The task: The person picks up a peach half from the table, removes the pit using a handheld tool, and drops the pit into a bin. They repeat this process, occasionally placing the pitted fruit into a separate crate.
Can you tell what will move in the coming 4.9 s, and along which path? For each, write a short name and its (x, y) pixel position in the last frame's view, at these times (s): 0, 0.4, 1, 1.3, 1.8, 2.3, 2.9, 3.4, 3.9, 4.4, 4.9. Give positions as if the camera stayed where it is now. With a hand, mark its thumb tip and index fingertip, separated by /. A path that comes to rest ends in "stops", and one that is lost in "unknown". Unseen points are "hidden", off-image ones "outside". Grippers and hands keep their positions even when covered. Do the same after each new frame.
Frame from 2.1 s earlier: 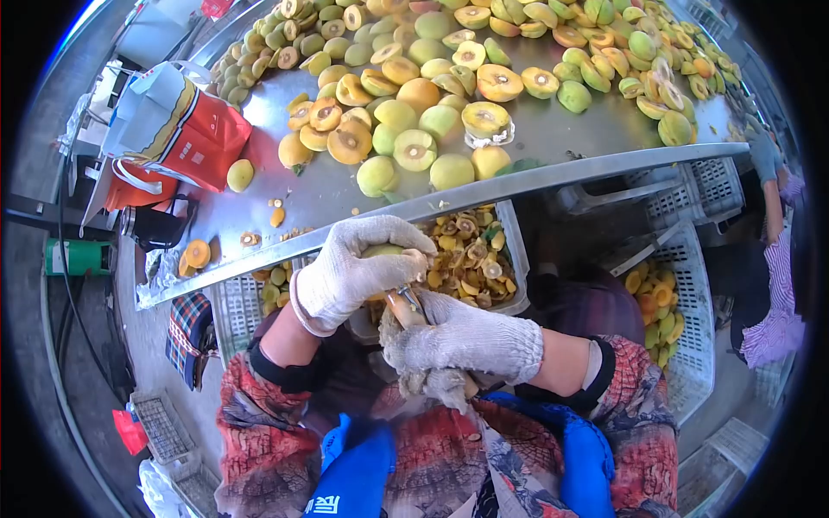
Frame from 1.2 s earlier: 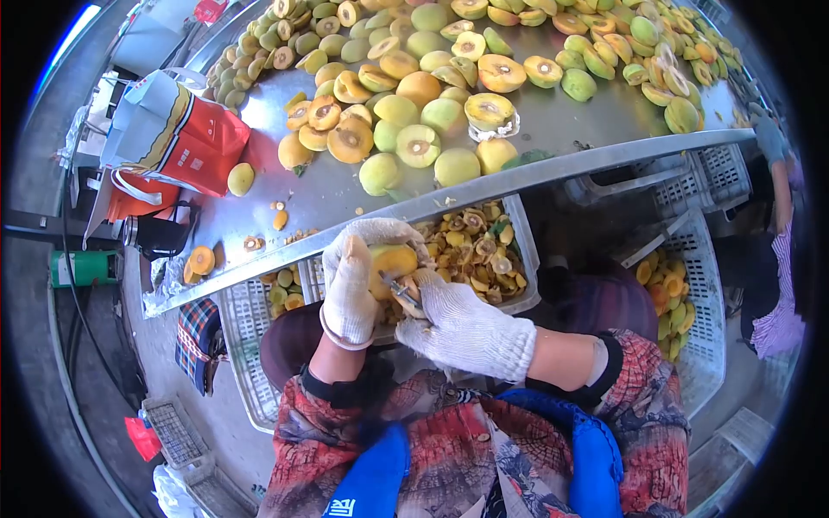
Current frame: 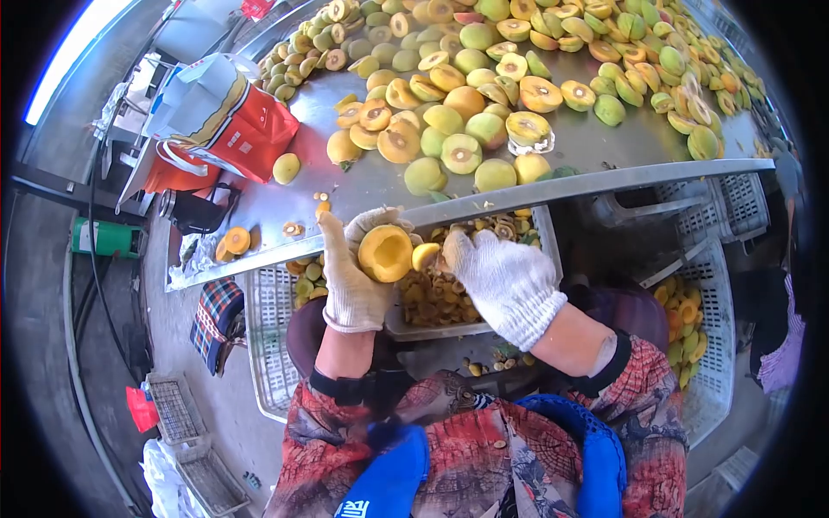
pitting tool with wooden handle: (439, 260) (448, 262) (451, 254) (454, 249) (471, 224) (451, 248) (444, 259) (437, 277) (433, 294) (437, 294) (434, 302)
yellow-green peach half: (385, 253) (400, 264) hidden hidden hidden hidden hidden hidden hidden hidden hidden
yellow-green peach half: (425, 177) (425, 177) (428, 171) (431, 173) (446, 212) (417, 235) (425, 247) (424, 262) (430, 265) (440, 257) (429, 256)
left hand: (321, 215)/(390, 217) (418, 255)/(417, 246) (429, 184)/(421, 154) (434, 185)/(428, 149) (447, 245)/(435, 178) (376, 211)/(402, 201) (395, 218)/(413, 214) (402, 234)/(413, 235) (416, 239)/(425, 240) (432, 239)/(442, 235) (459, 261)/(455, 255)
right hand: (468, 265)/(465, 243) (470, 266)/(473, 259) (474, 259)/(484, 254) (476, 259)/(485, 249) (450, 253)/(449, 231) (451, 273)/(453, 249) (454, 298)/(443, 258) (438, 297)/(446, 282) (430, 322)/(435, 291) (428, 325)/(437, 292) (424, 337)/(437, 307)

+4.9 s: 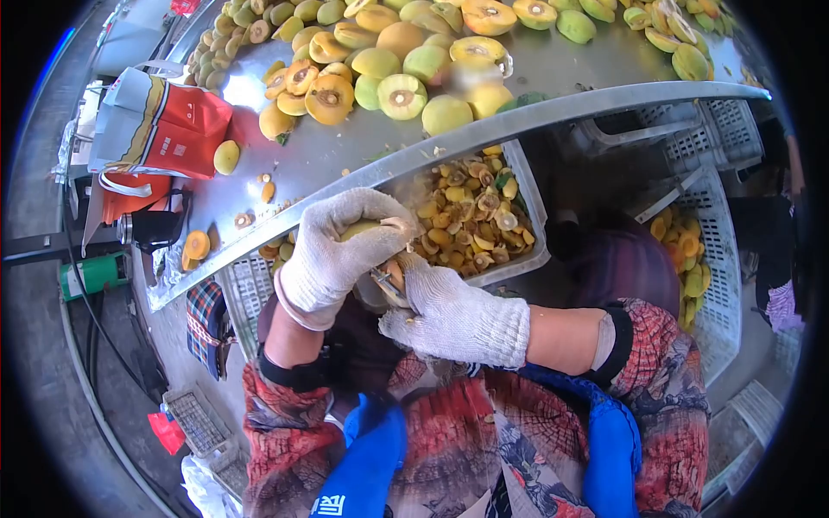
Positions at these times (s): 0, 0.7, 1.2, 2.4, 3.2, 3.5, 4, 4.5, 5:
pitting tool with wooden handle: (390, 281) (393, 274) (389, 274) (390, 273) (398, 233) (405, 241) (402, 219) (404, 196) (402, 213)
yellow-green peach half: (367, 232) (368, 210) (380, 234) (376, 232) (292, 249) hidden hidden hidden hidden
orange peach half: (329, 98) (329, 98) (329, 98) (329, 98) (329, 98) (329, 98) (333, 102) (347, 157) (364, 190)
left hand: (402, 234)/(401, 224) (405, 212)/(409, 211) (359, 204)/(386, 207) (342, 201)/(388, 201) (259, 203)/(293, 207) (234, 222)/(221, 213) (333, 102)/(322, 83) (326, 150)/(335, 122) (292, 165)/(350, 151)
right hand: (383, 327)/(397, 284) (385, 326)/(382, 307) (389, 313)/(400, 295) (398, 303)/(398, 267) (438, 228)/(418, 201) (440, 242)/(438, 224) (417, 232)/(437, 214) (399, 227)/(402, 190) (409, 247)/(405, 207)

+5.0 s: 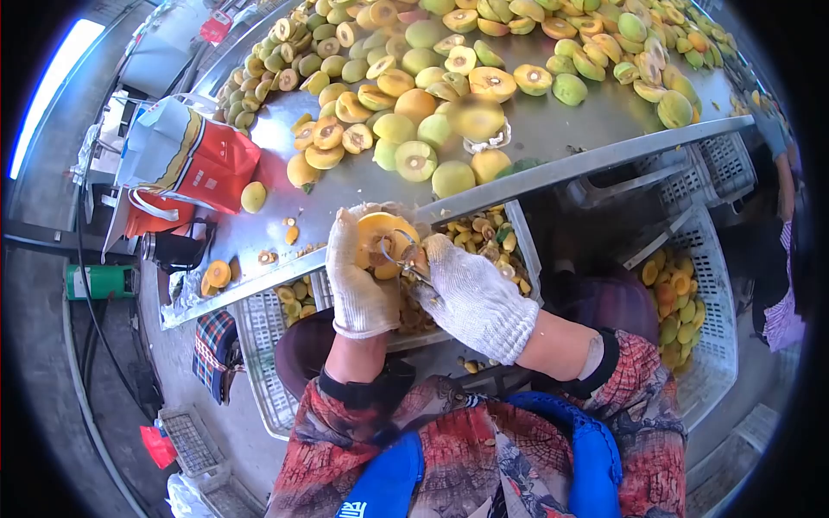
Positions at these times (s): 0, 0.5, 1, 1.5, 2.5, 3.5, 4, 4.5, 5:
pitting tool with wooden handle: (413, 264) (409, 268) (401, 295) (399, 312) (400, 319) (403, 319) (405, 319) (408, 310) (407, 309)
orange peach half: (383, 243) (395, 255) (395, 272) (399, 273) (402, 280) (394, 280) (395, 276) (396, 266) (398, 261)
left hand: (326, 218)/(373, 210) (343, 241)/(375, 222) (358, 258)/(371, 241) (383, 264)/(388, 247) (379, 266)/(383, 250) (390, 268)/(386, 252) (398, 267)/(393, 250) (417, 277)/(422, 253) (420, 270)/(423, 244)
right hand: (418, 292)/(416, 259) (418, 300)/(419, 269) (402, 319)/(408, 296) (397, 341)/(397, 309) (390, 351)/(392, 320) (395, 349)/(393, 322) (391, 350)/(395, 330) (392, 344)/(395, 334) (393, 354)/(398, 347)

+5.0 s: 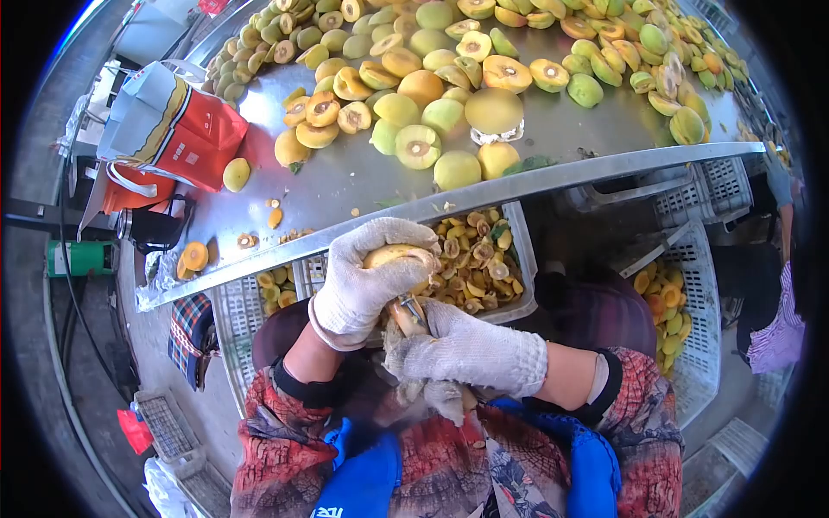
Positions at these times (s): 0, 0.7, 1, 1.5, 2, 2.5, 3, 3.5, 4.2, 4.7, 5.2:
pitting tool with wooden handle: (408, 315) (403, 292) (404, 272) (404, 278) (417, 276) (426, 261) (419, 265) (406, 256) (449, 213) (458, 209) (456, 215)
orange peach half: (399, 259) (389, 262) (393, 246) (346, 277) (336, 280) (364, 288) (397, 275) (230, 338) hidden hidden hidden
pale green peach half: (417, 146) (417, 146) (417, 146) (417, 146) (417, 146) (417, 146) (417, 146) (417, 146) (405, 140) (374, 174) (404, 225)
left hand: (425, 271)/(428, 241) (331, 234)/(391, 222) (351, 212)/(388, 211) (286, 220)/(352, 234) (291, 246)/(330, 234) (359, 262)/(374, 251) (378, 239)/(417, 228) (220, 310)/(207, 298) (427, 158)/(424, 137) (378, 164)/(374, 147) (367, 177)/(413, 189)
right hand: (392, 367)/(395, 356) (402, 321)/(413, 293) (418, 307)/(424, 277) (440, 270)/(421, 238) (447, 286)/(444, 271) (443, 273)/(445, 260) (410, 293)/(411, 249) (409, 286)/(421, 260) (432, 255)/(445, 215) (434, 248)/(457, 211) (430, 238)/(449, 212)

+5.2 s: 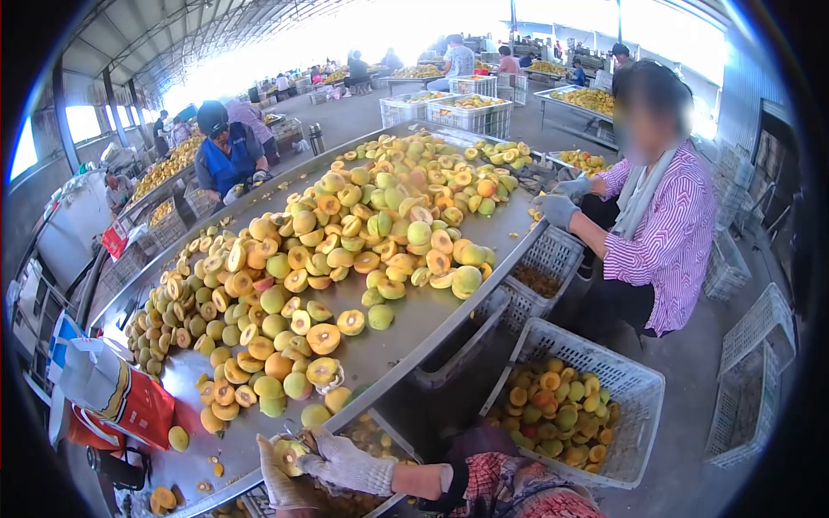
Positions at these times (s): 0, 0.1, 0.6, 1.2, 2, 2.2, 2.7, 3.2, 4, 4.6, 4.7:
pitting tool with wooden handle: (308, 444) (309, 445) (300, 464) (301, 477) (311, 500) (315, 504) (314, 503) (315, 506) (318, 512) stops
pale green peach half: (290, 456) (291, 456) (269, 463) (279, 473) (289, 485) stops
left hand: (259, 437)/(285, 437) (251, 439)/(280, 439) (229, 450)/(257, 443) (244, 462)/(270, 454) (261, 475)/(286, 469) (273, 476)/(293, 474) (279, 474)/(294, 470) (284, 475)/(294, 474) (309, 487)/(308, 482) stops
right hand: (298, 458)/(307, 443) (299, 459)/(309, 445) (300, 478)/(299, 460) (314, 497)/(297, 478) outside/(312, 497) outside/(312, 501) outside/(314, 503) outside/(316, 503) outside/(318, 510) outside outside

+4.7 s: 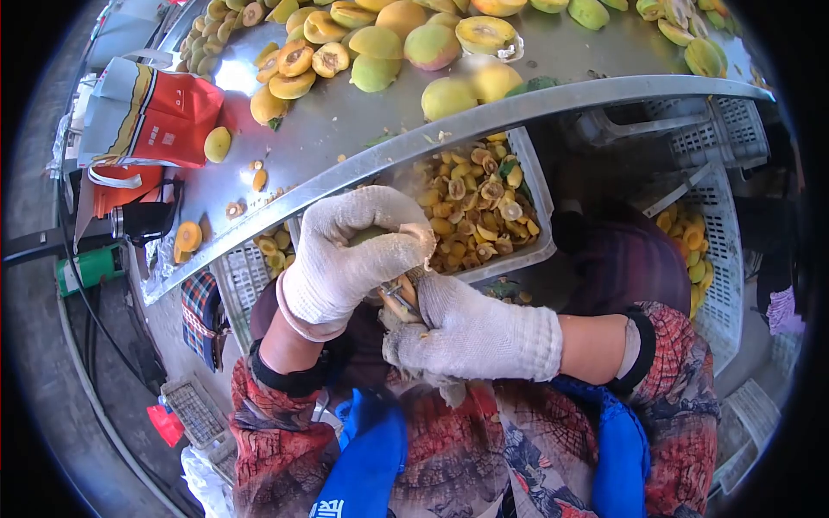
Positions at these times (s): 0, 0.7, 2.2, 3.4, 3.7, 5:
pitting tool with wooden handle: (399, 298) (385, 293) (397, 237) (361, 200) (371, 208) (380, 258)
pale green peach half: (370, 237) (385, 254) hidden hidden hidden hidden
orange peach half with leaf: (268, 106) (268, 106) (268, 106) (322, 184) (339, 192) (357, 214)
left hand: (424, 248)/(420, 236) (373, 238)/(387, 226) (199, 248)/(183, 235) (248, 169)/(306, 138) (276, 186)/(318, 144) (327, 188)/(377, 174)
right hand: (388, 339)/(393, 329) (382, 348)/(387, 338) (417, 236)/(429, 219) (366, 235)/(374, 201) (378, 243)/(377, 201) (377, 293)/(382, 257)

